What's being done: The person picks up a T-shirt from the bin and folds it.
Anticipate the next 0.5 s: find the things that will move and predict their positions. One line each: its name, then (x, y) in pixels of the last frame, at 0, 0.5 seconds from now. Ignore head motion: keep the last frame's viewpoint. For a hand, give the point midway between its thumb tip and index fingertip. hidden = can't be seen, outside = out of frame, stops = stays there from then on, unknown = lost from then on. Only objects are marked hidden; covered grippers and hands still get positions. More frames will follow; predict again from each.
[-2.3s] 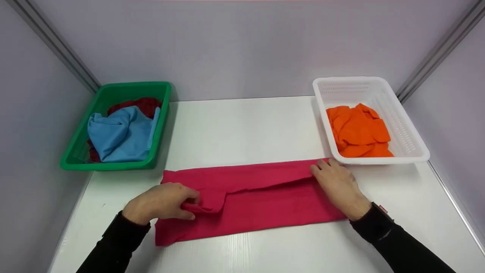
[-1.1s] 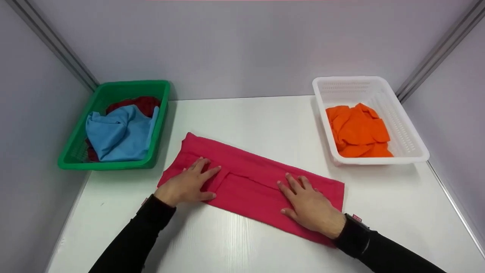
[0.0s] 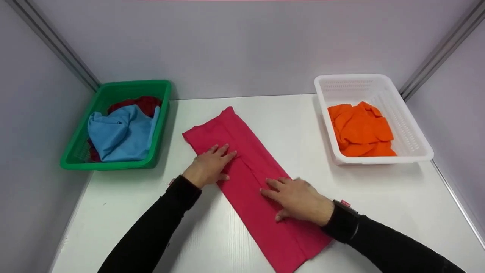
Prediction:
left hand: (231, 168) (245, 176)

